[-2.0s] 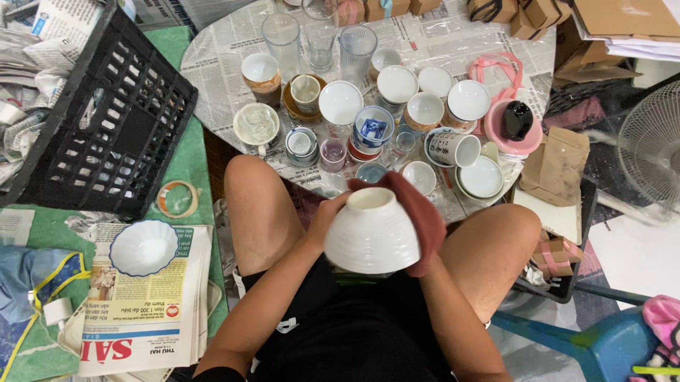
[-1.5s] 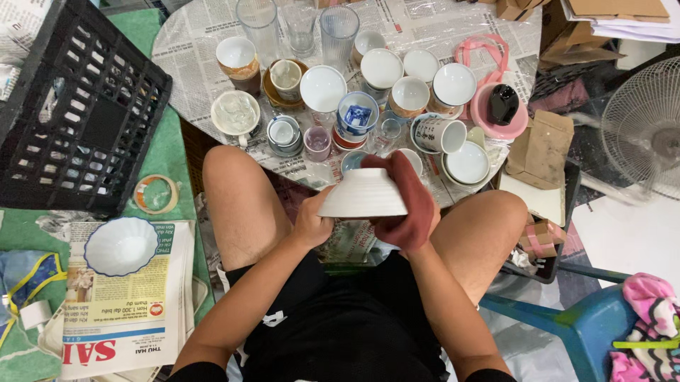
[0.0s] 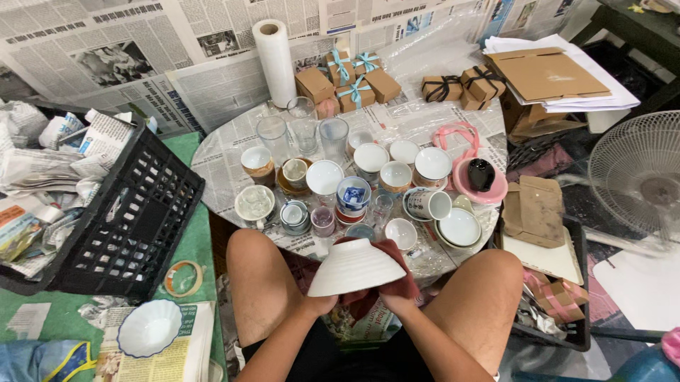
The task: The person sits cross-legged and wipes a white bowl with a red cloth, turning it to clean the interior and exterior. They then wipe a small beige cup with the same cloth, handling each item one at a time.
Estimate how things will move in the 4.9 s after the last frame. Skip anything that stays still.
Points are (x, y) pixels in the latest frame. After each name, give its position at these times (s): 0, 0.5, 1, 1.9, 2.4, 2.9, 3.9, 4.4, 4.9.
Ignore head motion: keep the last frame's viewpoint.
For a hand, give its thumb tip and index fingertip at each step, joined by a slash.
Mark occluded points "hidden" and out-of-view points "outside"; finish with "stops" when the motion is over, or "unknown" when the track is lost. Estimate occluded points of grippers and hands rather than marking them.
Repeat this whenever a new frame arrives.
white bowl with blue leaf pattern: (356, 270) (354, 268) (356, 250) (354, 277) (349, 265) (352, 278) (319, 262) (302, 266) (314, 266)
dark red cloth: (395, 274) (398, 279) (376, 276) (394, 271) (381, 279) (381, 281) (342, 223) (305, 266) (314, 265)
left hand: (346, 273)/(355, 258) (337, 271)/(341, 254) (343, 269)/(346, 256) (344, 283)/(351, 270) (335, 312)/(340, 260) (323, 282)/(333, 260) (301, 261)/(308, 241) (272, 323)/(274, 269) (292, 256)/(312, 228)
right hand: (367, 268)/(371, 244) (375, 277)/(370, 228) (360, 259)/(362, 237) (355, 271)/(355, 241) (375, 261)/(388, 243) (384, 259)/(378, 255) (290, 264)/(301, 225) (278, 323)/(275, 266) (318, 291)/(317, 250)

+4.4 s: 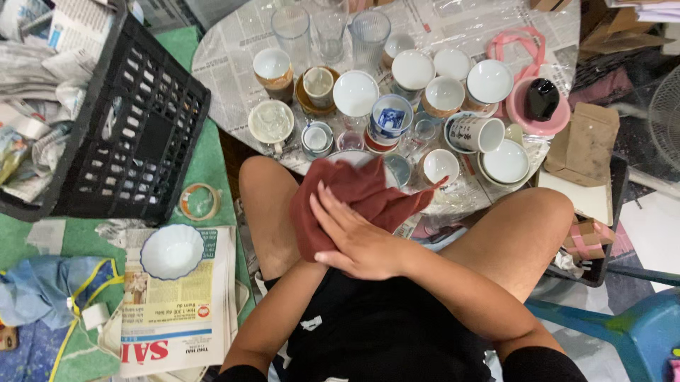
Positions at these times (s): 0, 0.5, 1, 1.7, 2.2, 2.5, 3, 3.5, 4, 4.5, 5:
white bowl with blue leaf pattern: (344, 199) (352, 199) (359, 192) (353, 204) (359, 200) (358, 202) (365, 205) (358, 204) (359, 198) (361, 190) (341, 194)
dark red cloth: (351, 202) (359, 200) (355, 192) (359, 200) (360, 202) (358, 205) (361, 200) (355, 201) (361, 213) (357, 202) (357, 198)
left hand: (312, 259)/(312, 201) (330, 187)/(351, 155) (321, 226)/(318, 187) (335, 198)/(351, 177) (321, 246)/(329, 194) (315, 248)/(309, 193) (332, 188)/(348, 167) (330, 190)/(351, 173) (332, 195)/(362, 179) (368, 183)/(355, 162) (352, 186)/(360, 164)
right hand: (321, 261)/(316, 199) (363, 229)/(363, 183) (325, 235)/(320, 197) (348, 228)/(348, 188) (326, 250)/(324, 204) (320, 251)/(313, 196) (340, 180)/(334, 134) (355, 232)/(355, 177) (339, 277)/(336, 218) (339, 225)/(342, 189) (355, 244)/(354, 232)

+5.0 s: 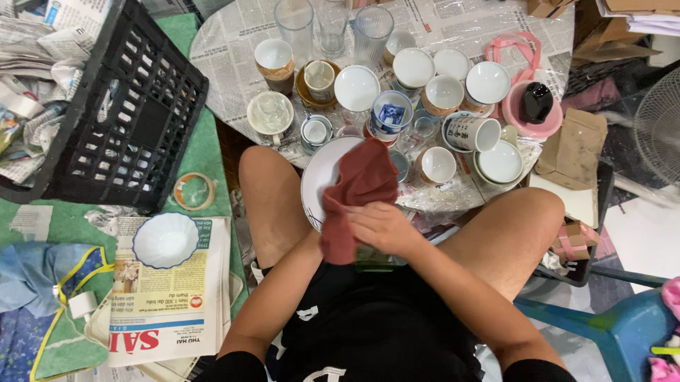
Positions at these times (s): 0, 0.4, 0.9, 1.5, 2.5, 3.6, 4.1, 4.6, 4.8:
white bowl with blue leaf pattern: (342, 188) (355, 203) (359, 214) (349, 205) (365, 175) (380, 185) (371, 188) (360, 190) (356, 190)
dark red cloth: (359, 193) (391, 200) (396, 214) (384, 187) (402, 197) (398, 219) (388, 213) (373, 190) (370, 189)
left hand: (354, 181)/(363, 159) (358, 175)/(370, 154) (350, 179)/(364, 163) (339, 186)/(350, 176) (363, 199)/(368, 188) (381, 211)/(358, 185) (334, 181)/(367, 180) (327, 176)/(353, 164) (339, 188)/(351, 171)
right hand: (355, 238)/(355, 226) (400, 211)/(397, 196) (405, 187)/(377, 168) (416, 195)/(382, 189) (375, 222)/(391, 199) (391, 235)/(400, 221) (390, 238)/(382, 229) (364, 211)/(359, 178) (350, 211)/(345, 171)

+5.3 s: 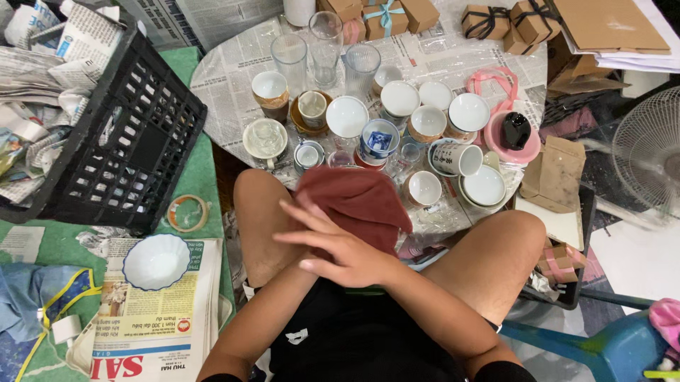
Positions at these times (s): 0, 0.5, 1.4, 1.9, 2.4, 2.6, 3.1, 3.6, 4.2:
white bowl with blue leaf pattern: hidden hidden hidden (358, 217) (347, 216) (349, 212) (356, 220) (339, 211) hidden
dark red cloth: (353, 208) (356, 227) (348, 220) (358, 233) (344, 231) (345, 236) (359, 237) (343, 202) (339, 215)
left hand: (317, 237)/(298, 207) (330, 216)/(332, 183) (316, 225)/(326, 204) (329, 201)/(348, 170) (309, 256)/(309, 205) (328, 257)/(321, 218) (331, 204)/(354, 169) (317, 204)/(340, 168) (310, 230)/(310, 187)
right hand: (305, 267)/(280, 239) (337, 234)/(333, 189) (317, 280)/(317, 218) (326, 211)/(333, 158) (314, 257)/(314, 200) (342, 273)/(327, 227) (345, 226)/(347, 171) (342, 238)/(340, 189) (307, 290)/(286, 241)

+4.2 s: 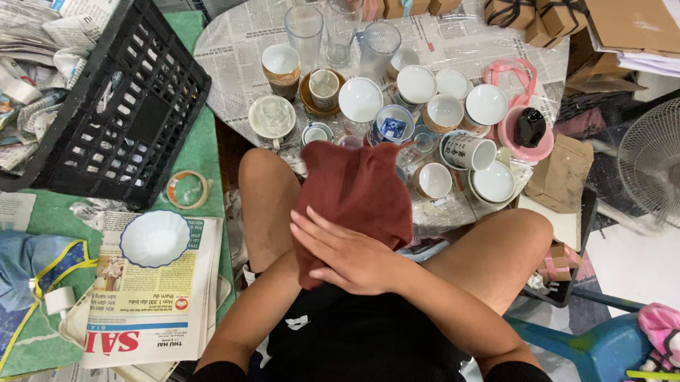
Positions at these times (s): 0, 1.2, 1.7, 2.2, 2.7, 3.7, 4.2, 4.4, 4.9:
white bowl with blue leaf pattern: hidden (346, 196) (339, 200) (351, 208) (365, 229) (392, 198) (381, 219) (378, 225) (402, 208)
dark red cloth: (353, 204) (347, 202) (350, 198) (363, 196) (374, 203) (433, 197) (430, 205) (427, 210) (437, 206)
left hand: (321, 217)/(322, 173) (316, 201)/(333, 160) (334, 182)/(352, 154) (348, 182)/(368, 160) (349, 193)/(365, 177) (364, 216)/(364, 180) (365, 219)/(366, 200) (360, 218)/(360, 198) (372, 219)/(372, 186)
right hand: (316, 278)/(298, 227) (316, 270)/(308, 215) (380, 226)/(372, 186) (379, 200)/(390, 153) (386, 196)/(381, 166) (429, 204)/(434, 199) (447, 203)/(421, 174) (433, 195)/(403, 171) (447, 207)/(446, 192)

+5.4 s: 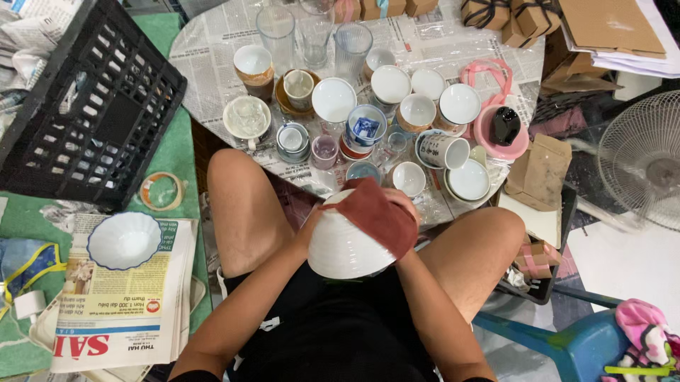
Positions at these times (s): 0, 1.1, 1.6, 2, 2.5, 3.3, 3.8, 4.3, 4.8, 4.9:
white bowl with blue leaf pattern: (355, 236) (357, 224) (362, 208) (363, 219) (356, 206) (343, 191) (339, 190) (338, 194) (347, 222) (344, 220)
dark red cloth: (380, 214) (383, 205) (391, 205) (365, 211) (352, 193) (346, 200) (354, 213) (348, 222) (371, 208) (366, 208)
left hand: (348, 231)/(347, 204) (346, 228)/(352, 209) (349, 241)/(340, 186) (341, 227)/(352, 190) (310, 208)/(334, 190) (302, 202)/(324, 187) (298, 201)/(330, 192) (304, 200)/(332, 189) (315, 210)/(338, 207) (309, 208)/(335, 203)
right hand: (374, 212)/(381, 197) (366, 217)/(377, 196) (392, 199)/(398, 184) (378, 198)/(382, 161) (324, 220)/(327, 180) (372, 226)/(371, 188) (373, 245)/(371, 224) (385, 246)/(383, 199) (399, 173)/(365, 168) (398, 179)/(366, 168)

